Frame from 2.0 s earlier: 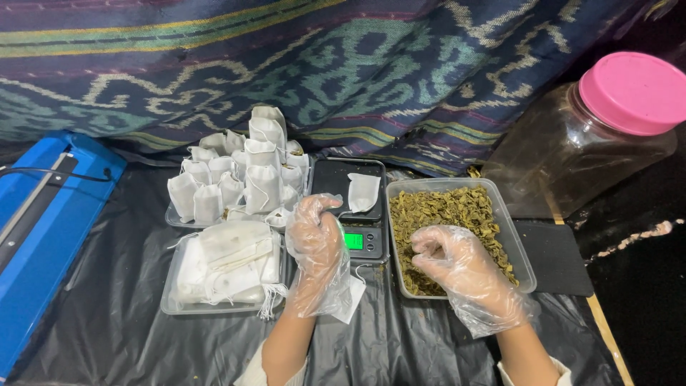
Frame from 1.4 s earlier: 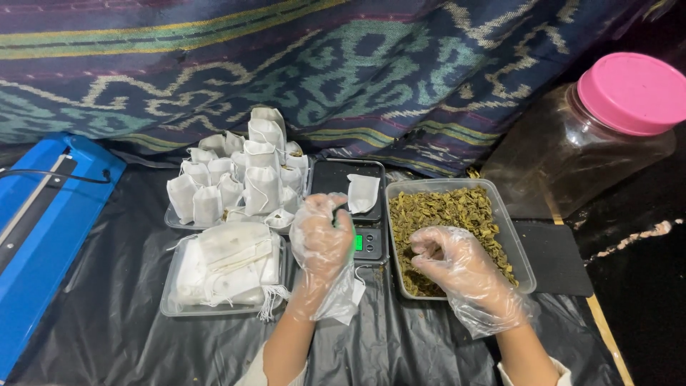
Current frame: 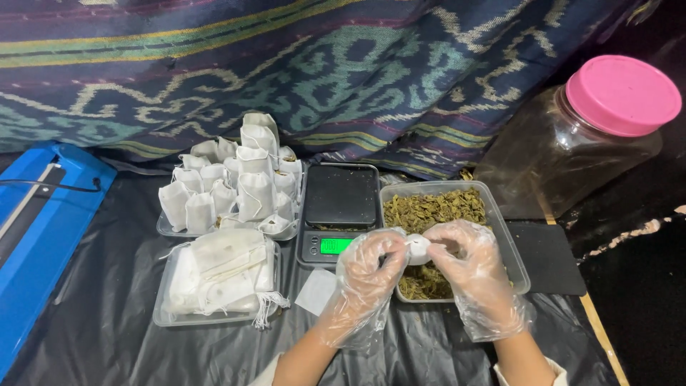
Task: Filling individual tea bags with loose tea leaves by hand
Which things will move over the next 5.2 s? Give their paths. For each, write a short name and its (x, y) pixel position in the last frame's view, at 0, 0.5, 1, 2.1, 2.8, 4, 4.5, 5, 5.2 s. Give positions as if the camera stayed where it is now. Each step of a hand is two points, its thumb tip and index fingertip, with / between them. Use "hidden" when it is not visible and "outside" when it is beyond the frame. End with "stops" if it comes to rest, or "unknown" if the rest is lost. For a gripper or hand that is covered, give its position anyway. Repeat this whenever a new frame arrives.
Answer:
white drawstring tea bag: (417, 250) (416, 250) (411, 250) (411, 253) (417, 253) (409, 263) (437, 261) (420, 260) (422, 254)
left hand: (400, 245)/(400, 246) (401, 247)/(401, 245) (412, 258)/(409, 229) (414, 267)/(413, 247) (414, 265)/(414, 246) (413, 258)/(412, 257) (395, 245)/(387, 252) (389, 238)/(388, 245) (407, 247)/(397, 233)
right hand: (427, 247)/(424, 241) (436, 241)/(438, 248) (433, 245)/(430, 251) (421, 245)/(420, 245) (452, 235)/(447, 223) (411, 262)/(412, 256) (417, 258)/(420, 259) (411, 268)/(411, 252) (412, 261)/(413, 243)

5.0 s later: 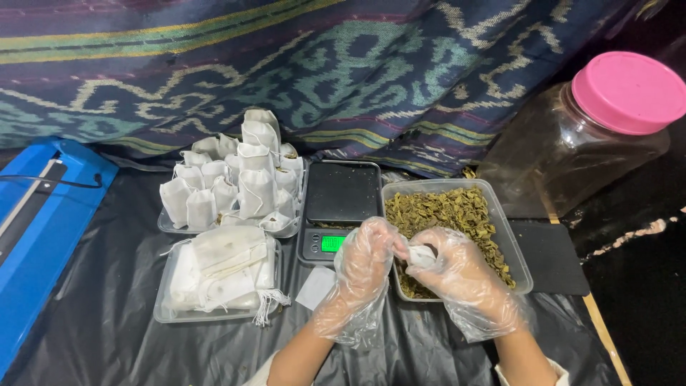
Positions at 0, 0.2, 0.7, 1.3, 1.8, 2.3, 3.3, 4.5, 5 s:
white drawstring tea bag: (421, 257) (424, 251) (394, 214) (350, 194) (350, 194) (350, 194) (350, 196) (419, 248) (421, 240)
left hand: (390, 235)/(389, 242) (408, 244)/(398, 230) (376, 218)/(372, 223) (336, 206)/(338, 204) (319, 210)/(332, 201) (336, 216)/(328, 202) (346, 207)/(342, 211) (402, 242)/(402, 236) (417, 252)/(403, 224)
right hand: (412, 266)/(412, 249) (413, 259)/(414, 240) (417, 251)/(436, 209) (413, 253)/(420, 226) (416, 252)/(419, 225) (414, 254)/(416, 228) (412, 253)/(416, 232) (435, 237)/(436, 240) (439, 237)/(439, 243)

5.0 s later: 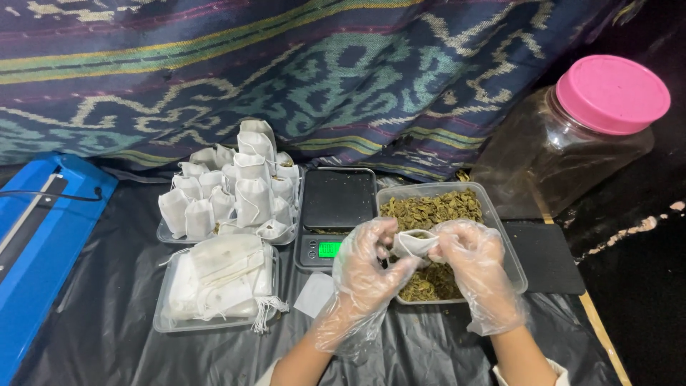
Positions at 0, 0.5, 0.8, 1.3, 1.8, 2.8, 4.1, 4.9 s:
left hand: (410, 255)/(396, 228) (403, 255)/(404, 229) (400, 257)/(406, 232) (403, 259)/(408, 241) (405, 260)/(407, 254) (398, 247)/(401, 250) (394, 243)/(393, 240) (406, 253)/(397, 239)
right hand: (432, 240)/(432, 245) (427, 247)/(423, 251) (413, 257)/(413, 247) (415, 250)/(417, 250) (430, 238)/(432, 242) (419, 251)/(414, 239) (402, 271)/(409, 250) (434, 235)/(427, 240)

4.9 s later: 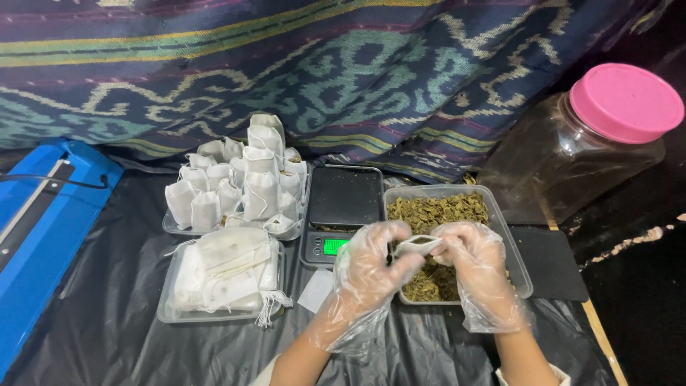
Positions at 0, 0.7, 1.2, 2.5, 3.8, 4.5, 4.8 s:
white drawstring tea bag: (418, 247) (411, 251) (411, 252) (414, 271) (424, 262) (372, 210) (350, 200)
left hand: (415, 253)/(405, 239) (397, 253)/(411, 233) (400, 262)/(411, 246) (413, 257)/(416, 250) (395, 244)/(404, 247) (356, 216)/(353, 214) (336, 203)/(342, 218)
right hand: (442, 236)/(435, 241) (415, 256)/(425, 256) (420, 250)/(422, 255) (411, 260)/(414, 252) (413, 263)/(430, 239) (428, 246)/(435, 238) (429, 247)/(427, 246)

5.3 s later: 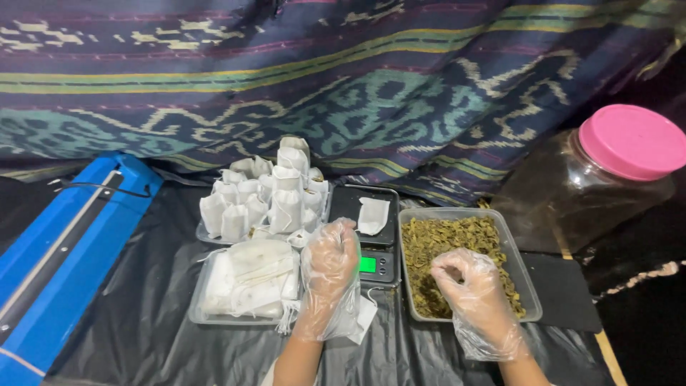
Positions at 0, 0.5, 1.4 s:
left hand: (343, 229)/(352, 226) (346, 231)/(353, 226) (340, 230)/(338, 213)

